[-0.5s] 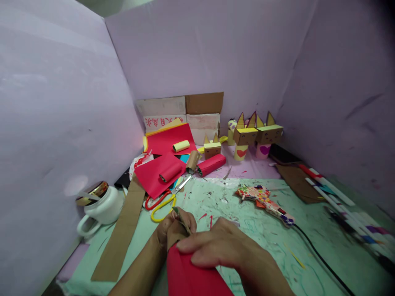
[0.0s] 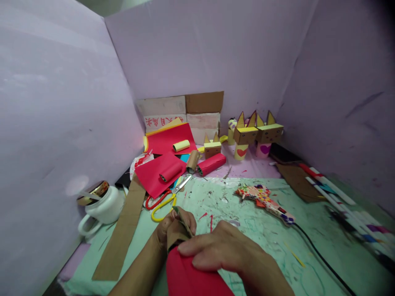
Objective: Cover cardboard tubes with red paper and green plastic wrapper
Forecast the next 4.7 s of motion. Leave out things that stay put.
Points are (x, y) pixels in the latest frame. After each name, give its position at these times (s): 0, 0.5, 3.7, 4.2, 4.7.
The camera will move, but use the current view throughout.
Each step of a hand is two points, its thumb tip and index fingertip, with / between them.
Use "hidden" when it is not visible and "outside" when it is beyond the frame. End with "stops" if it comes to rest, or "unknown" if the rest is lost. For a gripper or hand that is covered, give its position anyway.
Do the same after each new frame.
brown cardboard tube with green lining: hidden (174, 222) hidden hidden (202, 211)
wide red paper-covered tube: (194, 275) (236, 164) (192, 242) (218, 180) (225, 164)
right hand: (212, 282)/(188, 269) (233, 173)/(234, 163) (203, 237)/(176, 233) unknown

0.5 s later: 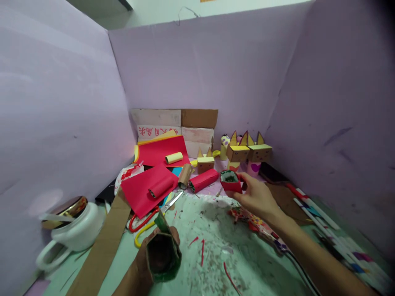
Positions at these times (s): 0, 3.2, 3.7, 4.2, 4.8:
brown cardboard tube with green lining: (163, 251) hidden hidden (195, 235) (202, 253)
wide red paper-covered tube: (231, 183) outside (214, 200) (219, 180) (219, 184)
right hand: (229, 192)/(229, 182) (204, 295)/(169, 282) unknown

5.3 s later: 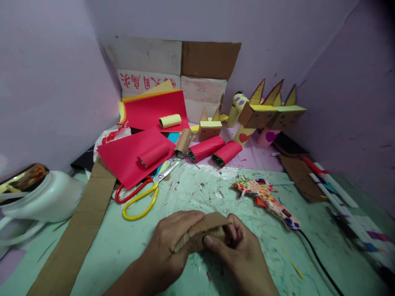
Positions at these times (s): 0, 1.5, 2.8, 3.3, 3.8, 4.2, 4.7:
brown cardboard tube with green lining: (202, 233) (192, 229) (204, 251) (157, 198) (168, 208) (219, 226) (203, 213)
wide red paper-covered tube: (227, 153) (227, 153) (227, 153) (227, 153) (258, 153) (273, 178) (247, 183)
right hand: (208, 237)/(228, 241) (219, 226)/(217, 212) (206, 262)/(203, 252) (230, 140)/(232, 143) (246, 151)/(239, 149) (277, 173)/(270, 163) (246, 184)/(241, 181)

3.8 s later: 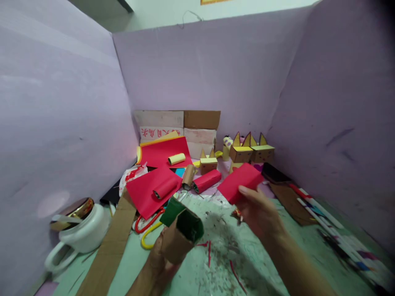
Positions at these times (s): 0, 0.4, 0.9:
brown cardboard tube with green lining: (181, 232) (222, 241) (210, 234)
wide red paper-covered tube: (241, 183) (253, 199) (235, 203)
left hand: (176, 229)/(174, 230) (228, 281)/(224, 234) (222, 249)/(210, 217)
right hand: (231, 182)/(228, 180) (251, 195)/(247, 189) (231, 202)/(231, 202)

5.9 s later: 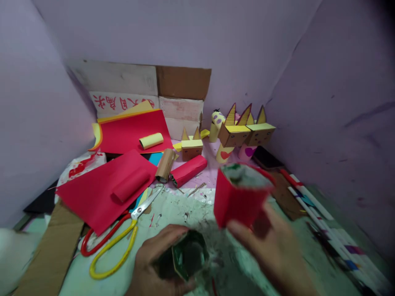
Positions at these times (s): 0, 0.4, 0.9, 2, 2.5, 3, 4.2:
brown cardboard tube with green lining: (186, 256) (181, 250) (197, 243) (216, 239) (221, 225) (246, 214) (226, 242)
wide red paper-covered tube: (216, 217) (224, 170) stops
scissors with red and yellow handles: (125, 228) (125, 228) (125, 228) (125, 228) hidden hidden (159, 278)
left hand: (198, 273)/(194, 234) (193, 283)/(189, 247) outside/(183, 229) (176, 263)/(172, 221) unknown

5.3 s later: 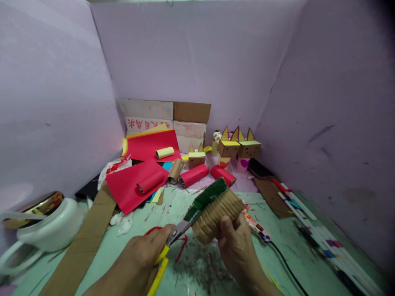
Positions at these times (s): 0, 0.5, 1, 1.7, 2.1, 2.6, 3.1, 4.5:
brown cardboard tube with green lining: (217, 214) (211, 221) (210, 223) (207, 227) (206, 229) (204, 231) (204, 230) (187, 231)
scissors with red and yellow handles: (167, 245) (170, 245) (168, 248) (171, 249) (173, 249) (175, 246) (175, 242) (142, 206)
right hand: (223, 217)/(219, 196) (213, 226)/(209, 209) (213, 226)/(209, 209) (212, 228)/(207, 208) (212, 228)/(206, 209) (209, 231)/(204, 207) (207, 228)/(202, 209) (195, 238)/(195, 219)

